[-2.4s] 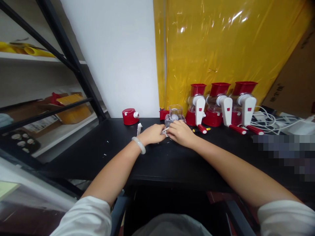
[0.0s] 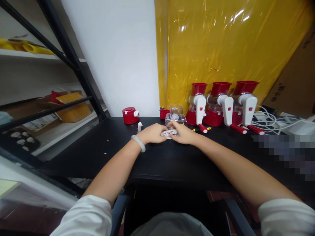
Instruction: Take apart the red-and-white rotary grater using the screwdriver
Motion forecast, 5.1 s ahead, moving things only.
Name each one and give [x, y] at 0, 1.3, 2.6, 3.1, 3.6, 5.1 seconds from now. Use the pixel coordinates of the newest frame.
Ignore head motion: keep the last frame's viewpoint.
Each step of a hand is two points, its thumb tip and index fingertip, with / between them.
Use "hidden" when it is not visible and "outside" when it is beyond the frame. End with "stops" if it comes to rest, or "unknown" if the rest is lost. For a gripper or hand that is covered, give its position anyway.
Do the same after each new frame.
white crank arm with red grip: [167, 133] [168, 135] [165, 130] [136, 119] hidden [135, 132]
white crank cover strip: [140, 127] [140, 127] [140, 127] [140, 127] [142, 130] [133, 140]
left hand: [167, 138]/[166, 137] [166, 139]/[166, 140] [163, 134]/[159, 136] [141, 117]/[136, 129] unknown
right hand: [171, 136]/[168, 128] [171, 137]/[168, 130] [170, 130]/[169, 124] [143, 135]/[146, 135] [141, 135]/[146, 127] [135, 138]/[137, 135]

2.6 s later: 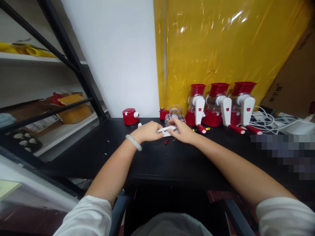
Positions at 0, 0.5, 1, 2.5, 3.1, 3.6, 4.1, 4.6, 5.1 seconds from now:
white crank arm with red grip: [165, 130] [136, 120] hidden [135, 133] stops
white crank cover strip: [140, 125] [140, 125] [142, 132] [133, 141] stops
left hand: [163, 135]/[159, 137] [141, 118]/[136, 130] unknown
right hand: [170, 131]/[168, 125] [143, 135]/[146, 135] [141, 136]/[146, 128] [135, 139]/[137, 136] [133, 145]/[134, 140] [131, 143]/[135, 140] [130, 143]/[136, 141] [129, 145]/[137, 141] [129, 146]/[137, 141]

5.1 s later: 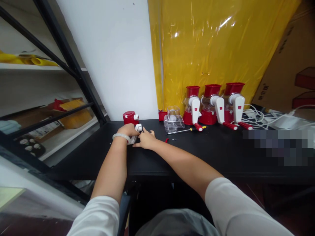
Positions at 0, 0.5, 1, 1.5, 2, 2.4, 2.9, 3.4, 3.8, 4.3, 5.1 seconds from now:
clear plastic grater housing: [173, 121] [173, 121] [173, 121] [173, 121] [173, 120] [165, 110] [156, 114] [138, 108] [140, 110] [148, 113] [151, 116]
black and yellow screwdriver: [190, 129] [190, 129] [190, 129] [190, 129] [190, 129] [190, 129] [187, 128] [177, 115] [185, 110] [184, 113] [184, 114]
left hand: [139, 136]/[135, 136] [139, 135]/[136, 135] [140, 135]/[136, 135] [145, 111]/[141, 106] [173, 126]/[168, 113] [164, 111]/[158, 107] [146, 112]/[155, 111] [136, 109]/[138, 106] [142, 110]/[142, 109] [148, 112]/[149, 112] [151, 113]/[152, 115]
right hand: [132, 146]/[138, 141] [132, 144]/[138, 140] [132, 144]/[136, 141] [143, 134]/[144, 133] [188, 130]/[178, 126] [193, 129]/[189, 128] [199, 130]/[195, 130] [190, 120]/[190, 124] [201, 110]/[203, 115] [201, 112]/[203, 115] [201, 112]/[203, 112]

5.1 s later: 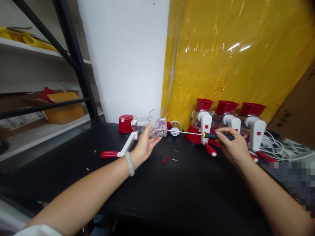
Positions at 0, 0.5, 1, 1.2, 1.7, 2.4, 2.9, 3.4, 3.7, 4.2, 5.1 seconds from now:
black and yellow screwdriver: [199, 134] [196, 135] [195, 134] [195, 134] [195, 135] stops
right hand: [215, 132]/[217, 132] [221, 128]/[214, 132] [214, 131]/[215, 131] [221, 128]/[214, 133] [217, 130]/[216, 132] [217, 131]/[217, 133] [216, 135]/[219, 130] [223, 130]/[213, 134] [216, 130]/[216, 133] [216, 134]/[218, 130] [215, 133]/[214, 132]

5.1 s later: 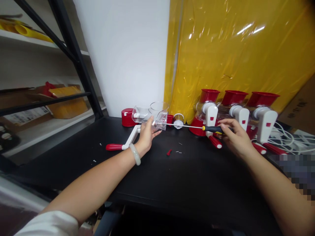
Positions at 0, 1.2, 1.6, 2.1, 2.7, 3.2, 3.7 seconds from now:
clear plastic grater housing: [153, 116] [158, 115] [163, 116] [166, 123] [167, 127] [168, 130] [169, 131]
black and yellow screwdriver: [198, 127] [208, 125] stops
left hand: [153, 116]/[155, 119] [144, 110]/[149, 112] [156, 112]/[151, 111] [159, 116]/[159, 121] [158, 118]/[156, 120] [160, 121]/[157, 126] [161, 122]/[158, 127]
right hand: [221, 125]/[220, 123] [232, 117]/[233, 123] [235, 117]/[238, 123] [235, 119]/[238, 123] [233, 120]/[237, 125] [233, 124]/[237, 124] [235, 123]/[239, 122]

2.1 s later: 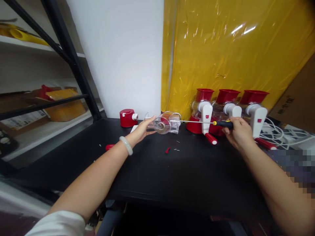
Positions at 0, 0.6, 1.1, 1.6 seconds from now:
clear plastic grater housing: [163, 123] [164, 126] [165, 130] [166, 130]

